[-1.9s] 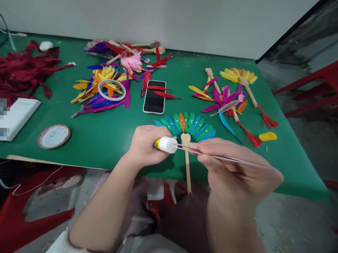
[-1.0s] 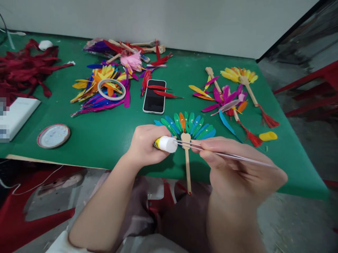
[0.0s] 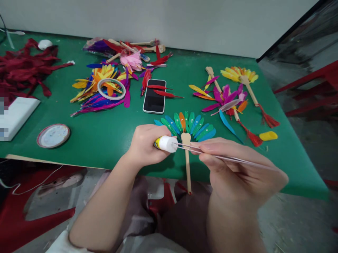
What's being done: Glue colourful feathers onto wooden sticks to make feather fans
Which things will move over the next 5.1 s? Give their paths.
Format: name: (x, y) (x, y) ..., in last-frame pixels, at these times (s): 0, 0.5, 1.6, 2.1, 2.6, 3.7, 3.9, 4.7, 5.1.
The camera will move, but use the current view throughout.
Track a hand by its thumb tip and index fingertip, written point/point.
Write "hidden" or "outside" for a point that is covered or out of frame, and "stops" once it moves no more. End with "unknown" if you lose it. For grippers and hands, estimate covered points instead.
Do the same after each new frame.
metal tweezers: (226, 157) (226, 154) (228, 156) (227, 160) (228, 161) hidden hidden (237, 160) (231, 156)

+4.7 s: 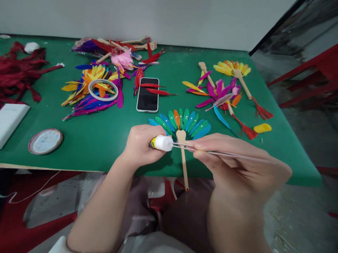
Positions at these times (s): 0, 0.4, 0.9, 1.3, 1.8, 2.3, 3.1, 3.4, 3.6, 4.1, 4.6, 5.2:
yellow and white glue stick: (161, 143) (161, 143) (160, 141) (159, 140) (159, 139) (161, 138) (168, 139) (167, 139) (168, 139) (145, 124) (140, 120) (124, 107)
metal tweezers: (224, 154) (219, 151) (219, 150) (216, 148) (214, 145) (248, 128) (229, 136) (230, 136) (230, 136) (235, 133) (230, 126) (190, 134)
left hand: (169, 140)/(163, 144) (169, 140)/(163, 144) (168, 138)/(162, 143) (167, 136)/(161, 142) (165, 135)/(160, 140) (168, 133)/(163, 139) (173, 134)/(169, 140) (173, 134)/(168, 140) (173, 134)/(168, 140) (156, 119)/(149, 127) (147, 117)/(140, 124) (136, 106)/(129, 115)
right hand: (192, 146)/(197, 145) (193, 145)/(195, 146) (192, 144)/(198, 142) (190, 145)/(194, 141) (193, 142)/(199, 138) (232, 124)/(236, 124) (219, 132)/(219, 133) (219, 132)/(220, 134) (219, 132)/(221, 134) (225, 129)/(225, 129) (220, 124)/(220, 123) (182, 133)/(180, 133)

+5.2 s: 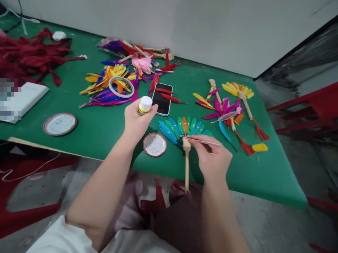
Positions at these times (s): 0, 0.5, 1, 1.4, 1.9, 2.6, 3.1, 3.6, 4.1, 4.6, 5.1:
yellow and white glue stick: (145, 106) (146, 106) (148, 107) (148, 107) (148, 107) (148, 107) (150, 109) (170, 138) (173, 140) stops
metal tweezers: (200, 141) (174, 145) (175, 146) (174, 146) (175, 146) (175, 146) (181, 143) (231, 154) (231, 154) (226, 154) (226, 154)
left hand: (156, 107)/(148, 113) (156, 107)/(149, 112) (157, 108)/(151, 113) (157, 108)/(152, 113) (157, 109)/(152, 113) (157, 109)/(152, 113) (159, 111)/(153, 116) (174, 135)/(170, 139) (176, 137)/(173, 141) stops
right hand: (192, 138)/(190, 138) (167, 145)/(165, 146) (167, 146)/(165, 147) (166, 146)/(165, 147) (167, 146)/(166, 147) (167, 146)/(165, 147) (175, 143)/(173, 144) (211, 145)/(217, 144) (206, 148)/(217, 142) (204, 147)/(216, 142) unknown

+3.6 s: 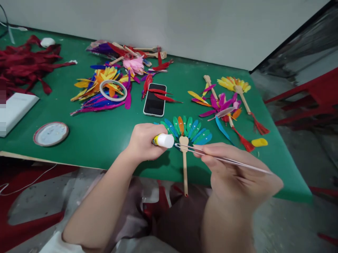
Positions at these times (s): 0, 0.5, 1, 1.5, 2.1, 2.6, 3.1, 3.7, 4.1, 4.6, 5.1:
left hand: (167, 138)/(163, 142) (170, 139)/(167, 143) (171, 140)/(166, 144) stops

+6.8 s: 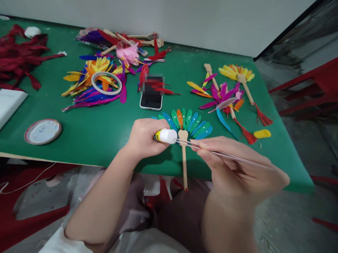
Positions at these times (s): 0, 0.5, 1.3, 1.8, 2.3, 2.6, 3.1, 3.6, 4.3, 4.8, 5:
metal tweezers: (224, 155) (223, 155) (222, 155) (224, 154) (223, 154) (225, 153) (225, 153) (223, 153) (222, 152) (245, 128) (230, 128)
right hand: (200, 144)/(205, 142) (198, 145)/(206, 143) (196, 146)/(205, 143) (198, 146)/(206, 142) (199, 146)/(207, 143) (202, 145)/(204, 167) (199, 146)/(205, 172) (199, 146)/(199, 166) (201, 145)/(204, 154) (231, 123)/(232, 126) (218, 124)/(217, 127)

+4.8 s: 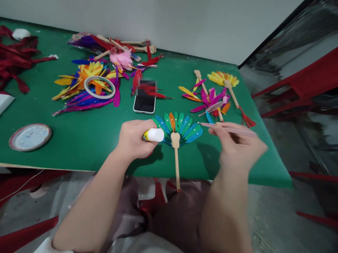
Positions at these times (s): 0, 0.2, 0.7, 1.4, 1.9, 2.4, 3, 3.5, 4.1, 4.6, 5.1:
yellow and white glue stick: (153, 135) (153, 135) (154, 135) (154, 135) (155, 135) (160, 134) (200, 145) (209, 153) (208, 151) stops
metal tweezers: (227, 129) (216, 130) (209, 127) (209, 127) (207, 126) (210, 126) (213, 119) (210, 120) (208, 121) stops
left hand: (159, 132)/(153, 137) (159, 131)/(153, 136) (159, 132)/(153, 136) (158, 133)/(154, 136) (158, 132)/(155, 136) (164, 132)/(159, 136) (200, 149)/(195, 150) (207, 156)/(201, 156) (206, 154)/(201, 154) stops
right hand: (216, 125)/(217, 128) (206, 126)/(205, 129) (201, 126)/(200, 129) (202, 125)/(201, 126) (200, 125)/(200, 125) (201, 126)/(202, 124) (209, 121)/(206, 115) (209, 121)/(206, 114) (207, 122)/(202, 110) stops

